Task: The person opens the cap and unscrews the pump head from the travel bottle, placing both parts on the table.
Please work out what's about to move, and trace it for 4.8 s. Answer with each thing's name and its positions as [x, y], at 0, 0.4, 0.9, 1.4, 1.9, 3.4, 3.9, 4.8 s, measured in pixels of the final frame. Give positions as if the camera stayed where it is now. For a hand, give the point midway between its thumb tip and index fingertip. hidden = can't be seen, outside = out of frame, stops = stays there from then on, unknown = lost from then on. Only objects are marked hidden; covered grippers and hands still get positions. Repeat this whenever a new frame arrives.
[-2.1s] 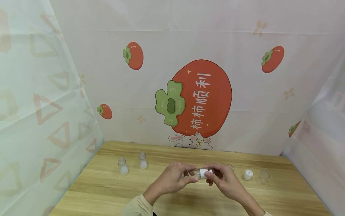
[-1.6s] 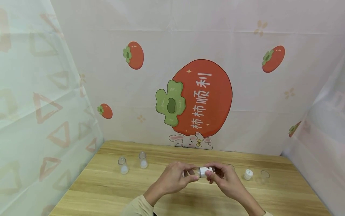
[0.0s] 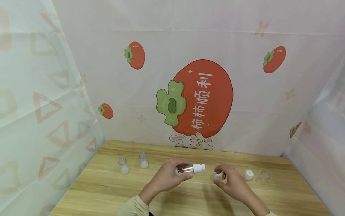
clear travel bottle body: [184, 170] [185, 170] [185, 170] [185, 170] [186, 171] [196, 177] [196, 175] [195, 171]
white pump head: [199, 168] [199, 168] [199, 168] [199, 168] [200, 169] [210, 177] [210, 175] [210, 170]
clear plastic cap: [220, 176] [225, 180] [232, 183] [234, 185] [234, 186] hidden hidden hidden
left hand: [190, 172] [190, 172] [190, 172] [189, 173] [190, 173] [199, 179] [200, 176] [200, 172]
right hand: [212, 178] [218, 183] [225, 185] [227, 187] [226, 185] [203, 177] [202, 174] [202, 171]

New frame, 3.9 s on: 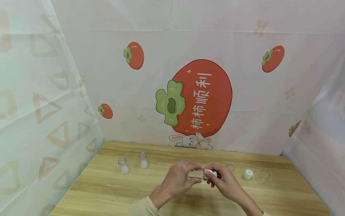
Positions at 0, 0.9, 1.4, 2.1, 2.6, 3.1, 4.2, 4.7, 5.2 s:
clear travel bottle body: [196, 175] [195, 170] [195, 170] [193, 171] [194, 173] [193, 172] [179, 166] [166, 160] [162, 161]
left hand: [200, 176] [199, 171] [199, 171] [198, 172] [199, 174] [198, 173] [182, 167] [167, 160] [162, 159]
right hand: [201, 174] [201, 170] [202, 167] [201, 171] [202, 170] [202, 173] [206, 174] [206, 177] [208, 179]

